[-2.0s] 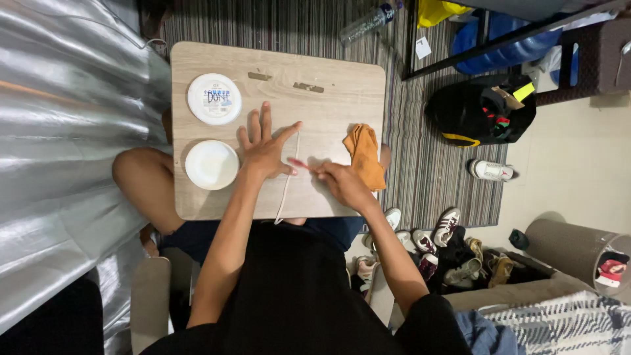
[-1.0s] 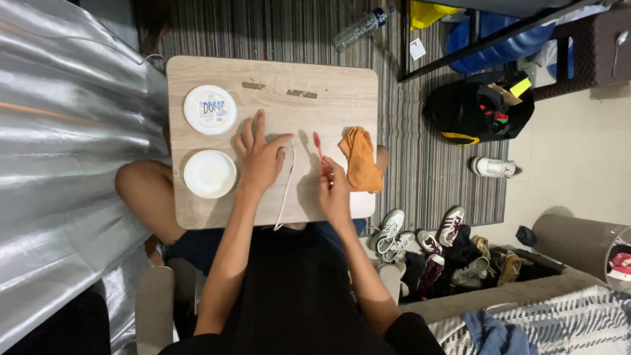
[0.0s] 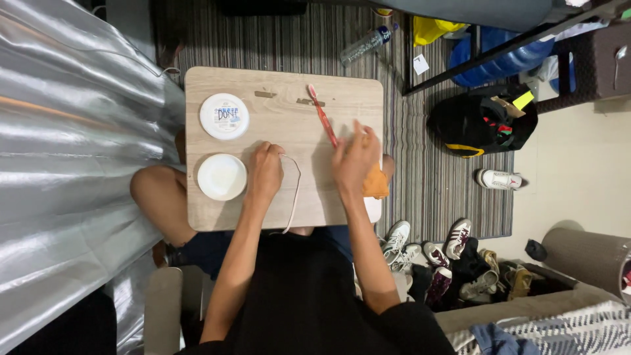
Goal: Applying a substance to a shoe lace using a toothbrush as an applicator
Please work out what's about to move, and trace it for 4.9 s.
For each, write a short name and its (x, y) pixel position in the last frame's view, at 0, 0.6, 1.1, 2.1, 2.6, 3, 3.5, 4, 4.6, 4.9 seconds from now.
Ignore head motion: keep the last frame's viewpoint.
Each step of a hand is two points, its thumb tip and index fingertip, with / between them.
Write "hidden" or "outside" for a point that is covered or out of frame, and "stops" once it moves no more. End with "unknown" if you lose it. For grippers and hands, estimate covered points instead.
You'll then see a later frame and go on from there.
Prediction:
pale shoelace: (297, 191) (296, 193) (294, 205) (294, 207) (298, 174) (300, 211) (299, 215) (304, 183) (306, 188) (299, 186)
orange cloth: (374, 178) (328, 179) (295, 161) (298, 161) (308, 187) (303, 169) (301, 173) (313, 217) (335, 194) (334, 187)
left hand: (277, 158)/(281, 155) (286, 151)/(290, 152) (280, 159)/(285, 150) (286, 147)/(288, 146) (285, 145)/(285, 141) (286, 146)/(283, 135) (288, 145)/(285, 139) (288, 144)/(284, 137) (293, 147)/(279, 137) (289, 141)/(275, 129)
right hand: (341, 139)/(355, 120) (325, 191)/(325, 169) (300, 176)/(294, 153) (296, 178)/(293, 156) (307, 204)/(302, 184) (303, 182)/(297, 160) (304, 193)/(300, 172) (320, 231)/(313, 211) (336, 196)/(345, 169) (329, 189)/(342, 168)

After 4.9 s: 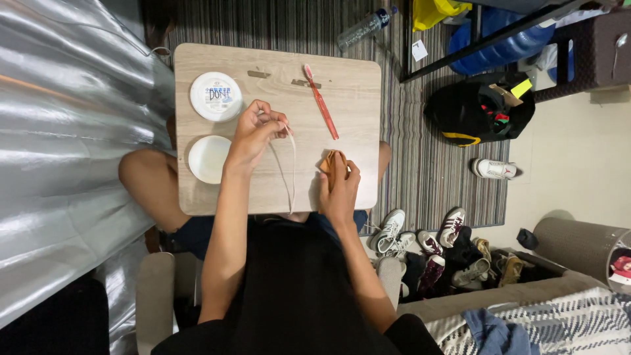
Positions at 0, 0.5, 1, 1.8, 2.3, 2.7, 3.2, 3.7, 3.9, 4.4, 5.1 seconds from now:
pale shoelace: (294, 171) (287, 151) (297, 153) (288, 153) (289, 153) (283, 155) (281, 149) (277, 147) (277, 149) stops
orange cloth: (329, 168) (325, 184) stops
left hand: (284, 125)/(269, 112) (271, 116)/(254, 106) (273, 122)/(258, 109) (274, 135)/(254, 126) (258, 125)/(234, 119) (274, 144)/(250, 133) (261, 136)/(243, 121) (260, 138)/(243, 125) (261, 138)/(241, 128) (258, 138)/(236, 130) (264, 136)/(245, 126)
right hand: (324, 175)/(338, 154) (281, 160)/(276, 156) (285, 161)/(292, 138) (289, 152)/(287, 161) (301, 158)/(290, 167) (283, 155)/(277, 163) (276, 158)/(283, 152) (290, 148)/(283, 153) (286, 153)/(284, 161) (283, 153)/(292, 166) (291, 156)/(281, 161)

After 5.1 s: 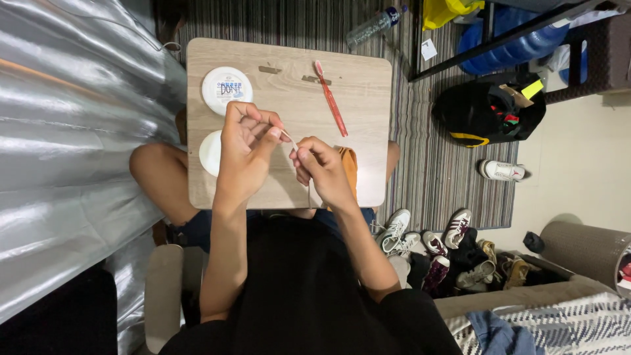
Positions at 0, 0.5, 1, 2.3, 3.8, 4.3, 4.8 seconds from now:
pale shoelace: (294, 144) (322, 160) (334, 154) (361, 178) (387, 129) (355, 270) (448, 180)
left hand: (277, 128)/(259, 118) (311, 161)/(321, 164) (320, 171)/(329, 177) (340, 196)/(338, 192) (304, 244)/(287, 184) (350, 296)/(356, 286) (367, 320)/(357, 309)
right hand: (302, 149)/(292, 154) (338, 127)/(336, 131) (372, 109)/(363, 111) (434, 147)/(430, 156) outside (366, 258)/(357, 248) outside

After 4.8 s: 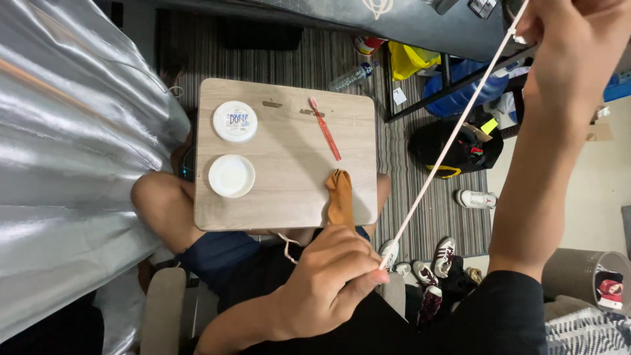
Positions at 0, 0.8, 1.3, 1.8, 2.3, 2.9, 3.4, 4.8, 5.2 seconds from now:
pale shoelace: (436, 168) (401, 171) (404, 177) (379, 166) (341, 143) (354, 134) (423, 119) (372, 176) (369, 177)
left hand: (387, 276)/(376, 275) (372, 283)/(380, 297) (391, 249)/(393, 271) (400, 216)/(403, 236) (347, 141)/(358, 153) (347, 169)/(357, 179) (379, 226)/(384, 236) (369, 291)/(383, 305) (378, 286)/(382, 296)
right hand: outside/(537, 27) (438, 42)/(433, 57) (435, 73)/(427, 85) (384, 85)/(378, 90) (338, 135)/(316, 167) (368, 81)/(359, 98) (472, 4)/(456, 24) (368, 85)/(365, 99) (372, 89)/(368, 96)

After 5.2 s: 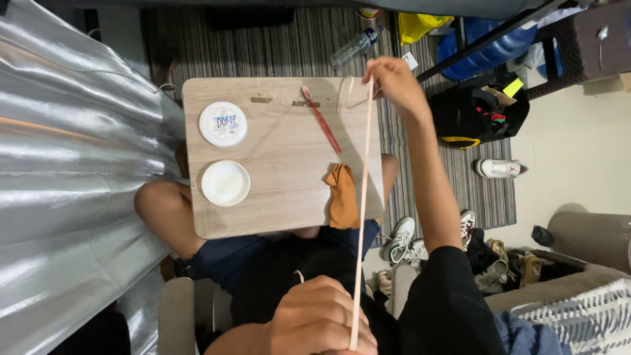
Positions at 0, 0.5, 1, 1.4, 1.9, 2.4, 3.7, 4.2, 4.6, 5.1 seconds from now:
red toothbrush: (321, 119) (321, 119) (321, 119) (321, 119) (321, 119) (321, 119) (318, 120) (312, 130) (357, 154) (352, 173)
pale shoelace: (364, 187) (347, 187) (339, 191) (321, 164) (323, 159) (347, 112) (317, 120) (311, 112) (309, 105) (304, 107)
orange cloth: (343, 197) (343, 197) (343, 197) (343, 197) (343, 197) (343, 197) (343, 197) (343, 197) (343, 197) (353, 173)
left hand: (362, 348)/(371, 348) (343, 334)/(358, 323) (330, 334)/(357, 343) (341, 286)/(355, 286) (331, 230)/(348, 239) (305, 172)/(320, 181) (297, 177)/(309, 171) (282, 164)/(296, 160) (273, 149)/(287, 144) (289, 168)/(301, 168)
right hand: (370, 73)/(365, 83) (349, 79)/(345, 93) (339, 95)/(349, 97) (359, 110)/(352, 96) (323, 195)/(315, 200) (397, 65)/(384, 61) (327, 137)/(334, 130) (320, 149)/(329, 150) (351, 170)/(365, 178) (351, 190)/(361, 185)

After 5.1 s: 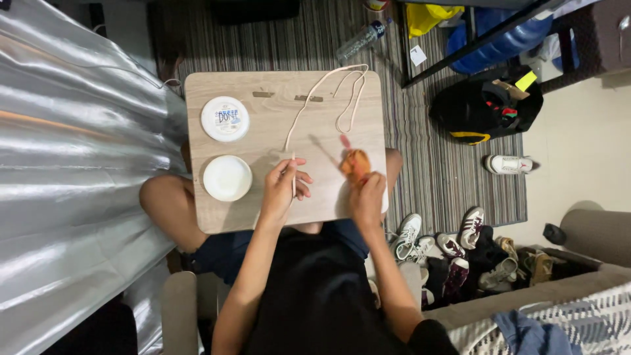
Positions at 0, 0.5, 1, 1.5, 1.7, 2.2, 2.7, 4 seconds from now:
red toothbrush: (357, 168) (359, 152) (358, 109) (349, 99) (340, 108) (312, 152) (328, 168) (324, 178)
pale shoelace: (308, 100) (301, 109) (319, 149) (330, 148) (325, 151) (340, 143) (340, 142) (328, 126)
orange cloth: (356, 168) (369, 172) stops
left hand: (292, 162)/(304, 162) (298, 168)/(310, 170) (298, 177)/(307, 180) (301, 174)/(309, 176) (296, 172)/(304, 172) (303, 160)/(304, 156) (303, 160)/(310, 158) (299, 134)/(296, 129)
right hand: (355, 185)/(365, 179) (331, 172)/(340, 170) (331, 128)/(344, 137) (338, 123)/(350, 130) (332, 133)/(342, 136) (315, 167)/(309, 173) (314, 186)/(320, 193) (319, 198)/(329, 198)

